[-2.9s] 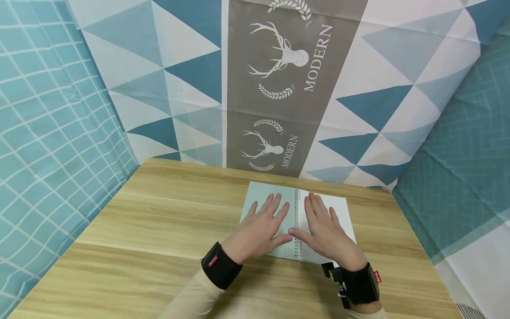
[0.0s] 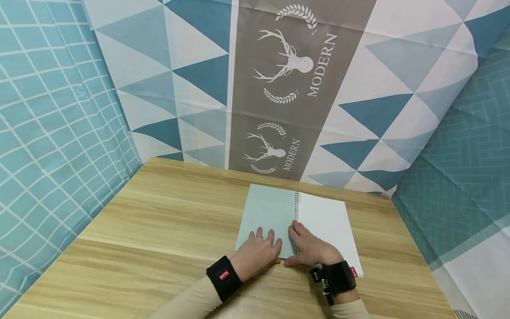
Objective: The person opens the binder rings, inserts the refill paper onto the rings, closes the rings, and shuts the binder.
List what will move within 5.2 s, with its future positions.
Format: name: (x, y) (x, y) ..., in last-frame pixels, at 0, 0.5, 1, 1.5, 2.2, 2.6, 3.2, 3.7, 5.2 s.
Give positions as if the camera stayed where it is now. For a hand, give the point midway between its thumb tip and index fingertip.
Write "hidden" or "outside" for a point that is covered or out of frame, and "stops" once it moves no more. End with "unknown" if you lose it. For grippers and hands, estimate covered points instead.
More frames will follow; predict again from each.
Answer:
left hand: (276, 252) (266, 253) (254, 245) (252, 226) (238, 229) (241, 225) (237, 212) (233, 205) (259, 197)

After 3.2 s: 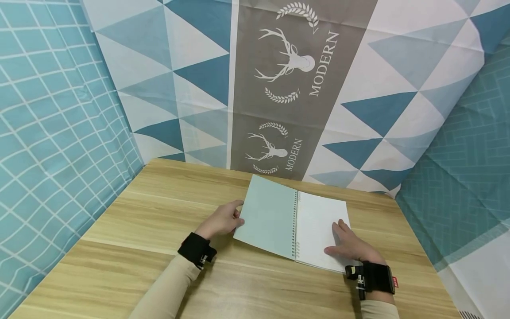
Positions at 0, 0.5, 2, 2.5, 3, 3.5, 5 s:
mint green ring binder notebook: (296, 224) (290, 222) (293, 222) (295, 222) (298, 222) (304, 224) (308, 220)
left hand: (239, 213) (235, 206) (260, 198) (267, 209) (275, 211) (290, 216) (328, 236)
right hand: (326, 239) (326, 237) (317, 236) (317, 235) (316, 235) (316, 235) (313, 232)

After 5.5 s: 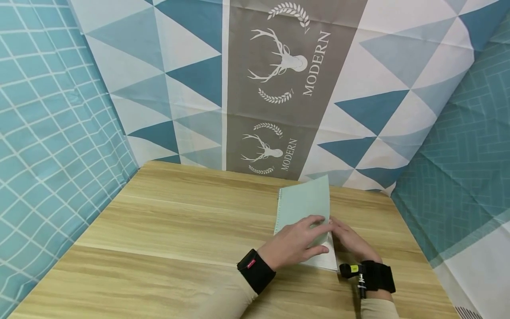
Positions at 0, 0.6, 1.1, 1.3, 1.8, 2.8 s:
left hand: (329, 241) (329, 251) (329, 258) (328, 258) (326, 262) (325, 264)
right hand: (324, 220) (323, 215) (327, 217) (326, 219) (322, 224) (317, 229)

